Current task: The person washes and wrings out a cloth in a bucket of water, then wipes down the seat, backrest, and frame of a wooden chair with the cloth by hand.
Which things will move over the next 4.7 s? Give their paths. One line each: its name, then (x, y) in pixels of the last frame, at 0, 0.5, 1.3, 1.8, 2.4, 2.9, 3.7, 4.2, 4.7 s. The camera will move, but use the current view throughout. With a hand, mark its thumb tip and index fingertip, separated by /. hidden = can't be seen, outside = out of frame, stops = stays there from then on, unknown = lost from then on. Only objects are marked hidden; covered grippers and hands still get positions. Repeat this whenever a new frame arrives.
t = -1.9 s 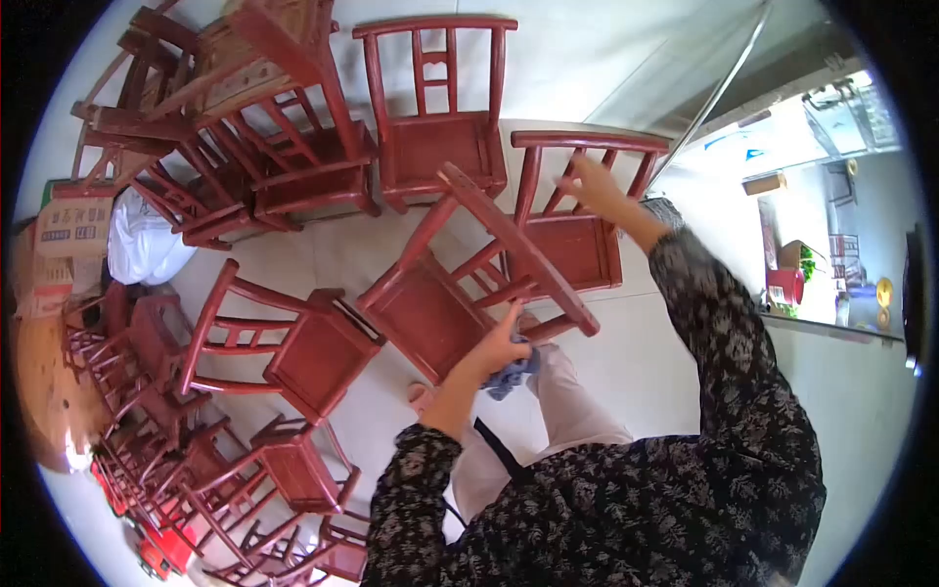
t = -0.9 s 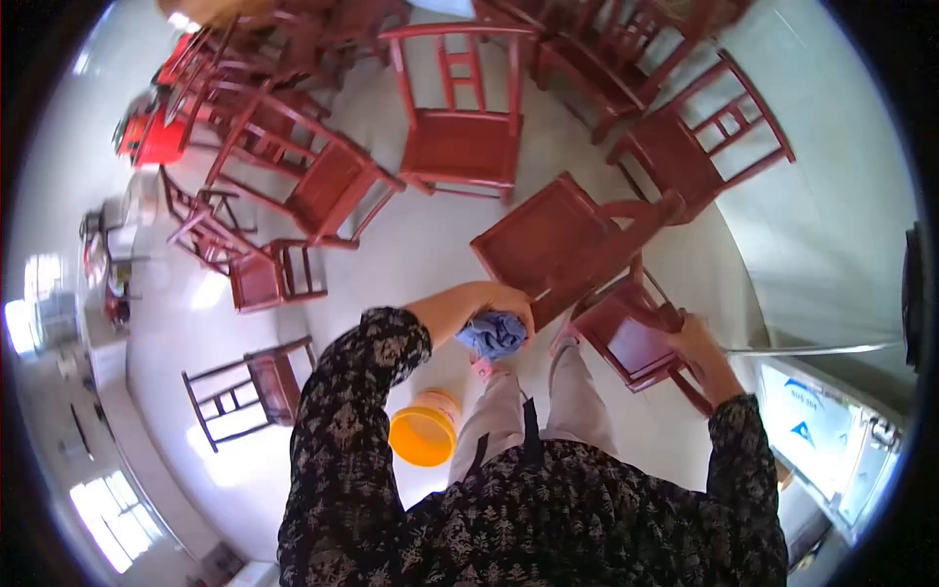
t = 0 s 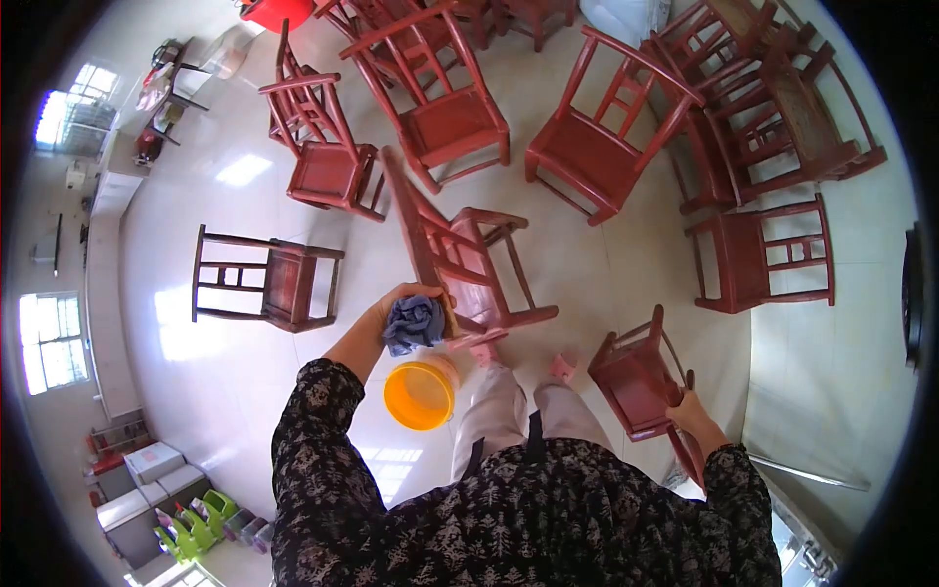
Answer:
red wooden chair: (458, 261) (442, 243) (421, 201) (367, 156) (362, 208) (409, 206) (448, 195) (439, 204) (441, 213)
red wooden chair: (643, 382) (610, 357) (593, 327) (564, 329) stops
blue cloth: (414, 323) (400, 252) (371, 175) (362, 159) (338, 220) (370, 206) (418, 300) (369, 349) (420, 391)
left hand: (441, 296)/(452, 299) (404, 211)/(418, 219) (374, 140)/(387, 150) (370, 130)/(377, 142) (302, 204)/(311, 205) (370, 193)/(379, 178) (389, 194)/(389, 193) (388, 189)/(390, 184) (387, 199)/(401, 188)
right hand: (664, 411)/(668, 395) (626, 389)/(619, 379) (535, 363)/(542, 358) (332, 175)/(392, 151) (336, 222)/(374, 193) (364, 198)/(398, 179) (414, 300)/(432, 302) (367, 351)/(381, 352) (420, 400)/(427, 406)

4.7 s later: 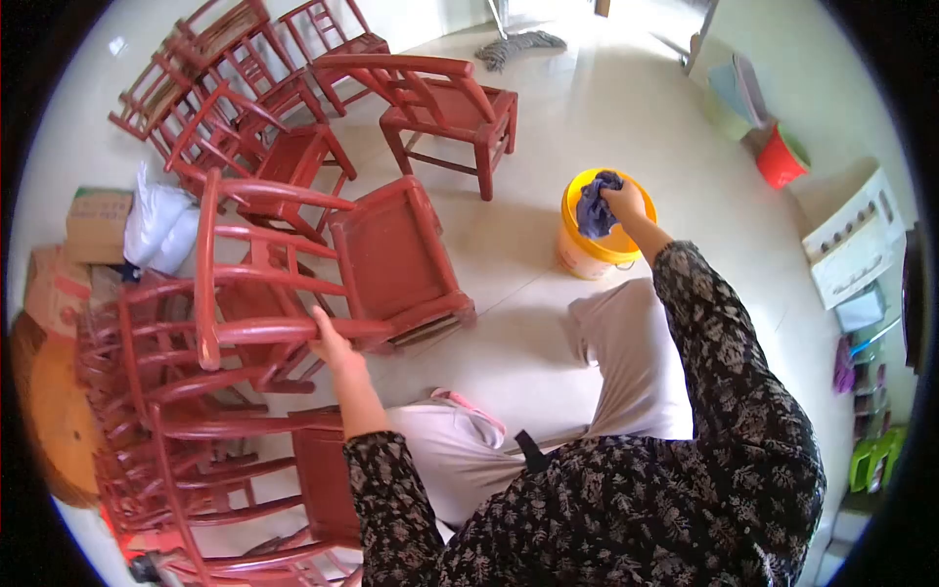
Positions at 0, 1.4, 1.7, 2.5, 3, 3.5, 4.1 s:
blue cloth: (596, 205) (571, 246) (540, 270) (551, 282) (544, 277) (546, 279) (557, 297)
yellow plastic bucket: (605, 223) (592, 226) (569, 248) (555, 257) stops
left hand: (317, 308)/(312, 315) (475, 245)/(482, 248) (489, 237)/(494, 239) (507, 240)/(510, 243) (537, 272)/(539, 277) (531, 273)/(545, 279) (539, 276)/(554, 277)
right hand: (603, 191)/(607, 186) (571, 255)/(570, 252) (543, 291)/(546, 292) (526, 298)/(522, 298) (546, 269)/(545, 268) (541, 269)/(534, 269) (543, 269)/(546, 276)

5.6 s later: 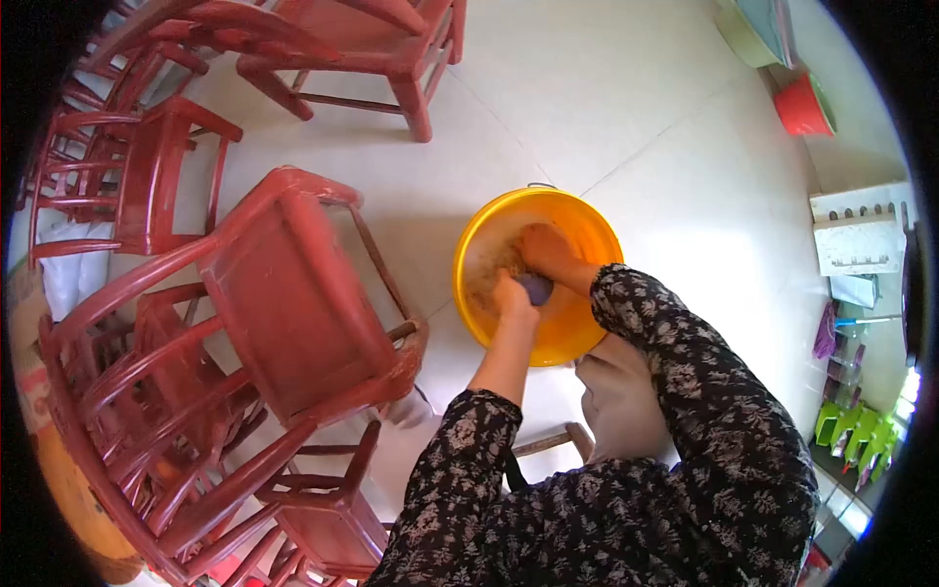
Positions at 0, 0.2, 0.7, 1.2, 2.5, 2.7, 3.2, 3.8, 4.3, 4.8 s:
blue cloth: (533, 286) (507, 278) (525, 283) (525, 293) (527, 297) (522, 285) (510, 263) (540, 301) (523, 293) (531, 264)
left hand: (498, 263)/(512, 257) (484, 272)/(470, 277) (488, 264)/(515, 257) (505, 260)/(519, 258) (498, 258)/(519, 252) (486, 269)/(504, 263) (499, 265)/(516, 280) (552, 273)/(551, 276) (550, 298)/(545, 294) (532, 267)/(520, 266)
right hand: (517, 241)/(521, 238) (524, 262)/(522, 243) (528, 286)/(513, 283) (500, 262)/(500, 257) (504, 261)/(508, 254) (507, 242)/(509, 237) (522, 255)/(515, 246) (554, 296)/(512, 262) (533, 285)/(522, 271) (538, 286)/(545, 284)

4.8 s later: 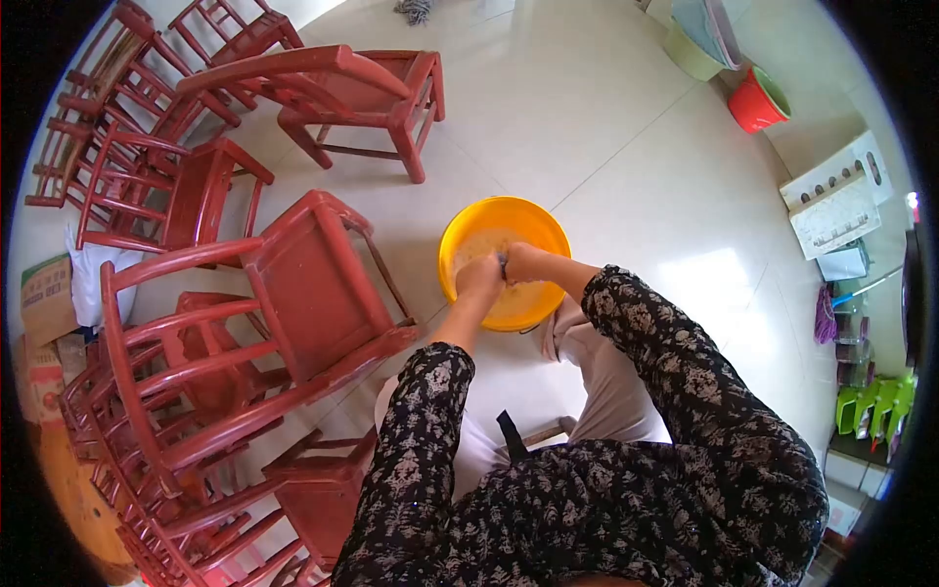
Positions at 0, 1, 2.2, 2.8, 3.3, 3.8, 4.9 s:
blue cloth: (502, 264) (513, 258) (511, 240) (488, 212) (468, 216) (499, 195) (441, 241)
left hand: (503, 267)/(494, 269) (521, 247)/(524, 269) (523, 242)/(502, 237) (465, 207)/(487, 213) (428, 221)/(441, 211) (443, 232)/(449, 243) (441, 249)/(431, 255)
right hand: (508, 281)/(514, 279) (493, 224)/(479, 216) (502, 196)/(499, 214) (507, 196)/(500, 204) (510, 176)/(491, 171) (558, 142)/(540, 133) (449, 296)/(426, 294)

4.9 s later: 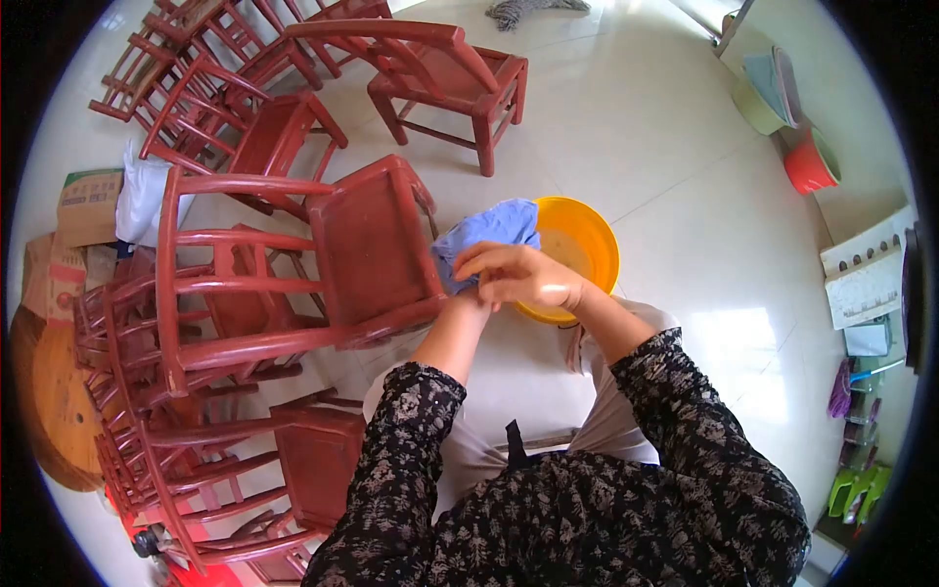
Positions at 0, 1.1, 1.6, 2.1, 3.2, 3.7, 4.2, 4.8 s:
blue cloth: (491, 235) (532, 261) (528, 232) (426, 382) (343, 442) (331, 456) (338, 455) (350, 442)
left hand: (490, 243)/(479, 246) (560, 217)/(509, 171) (468, 249)/(504, 238) (367, 351)/(421, 328) (274, 421)/(321, 386) (256, 439)/(301, 400) (262, 434)/(306, 398) (276, 410)/(338, 382)
right hand: (488, 278)/(466, 272) (543, 215)/(512, 194) (485, 272)/(491, 236) (395, 315)/(400, 288) (639, 460)/(595, 355) (716, 506)/(691, 405) (735, 574)/(751, 479) outside/(633, 520)

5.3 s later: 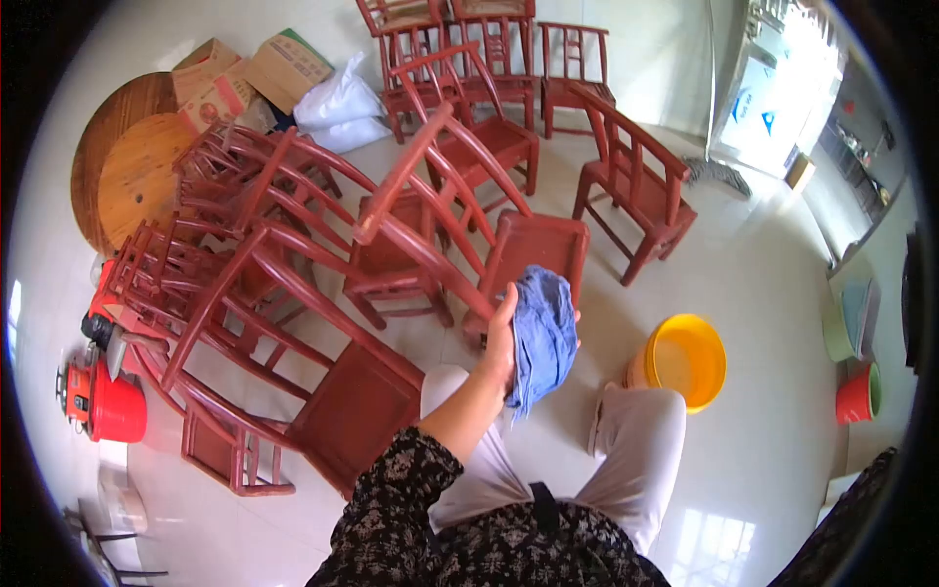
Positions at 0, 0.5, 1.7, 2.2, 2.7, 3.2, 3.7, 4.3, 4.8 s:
red wooden chair: (496, 252) (496, 252) (475, 251) (475, 230) (471, 234) (470, 236) (471, 239) (475, 237) (487, 237)
blue cloth: (540, 335) (526, 313) (420, 186) (376, 176) (452, 149) (455, 142) (450, 149) (489, 186) (536, 217)
left hand: (508, 282)/(565, 292) (469, 275)/(540, 259) (446, 252)/(434, 249) stops
right hand: (735, 415)/(723, 326) (645, 380)/(639, 265) (397, 157)/(405, 163) (373, 194)/(379, 194) (430, 120)/(434, 120) (450, 115)/(462, 124) (444, 136)/(456, 121) (487, 179)/(498, 167) (543, 236)/(540, 217)

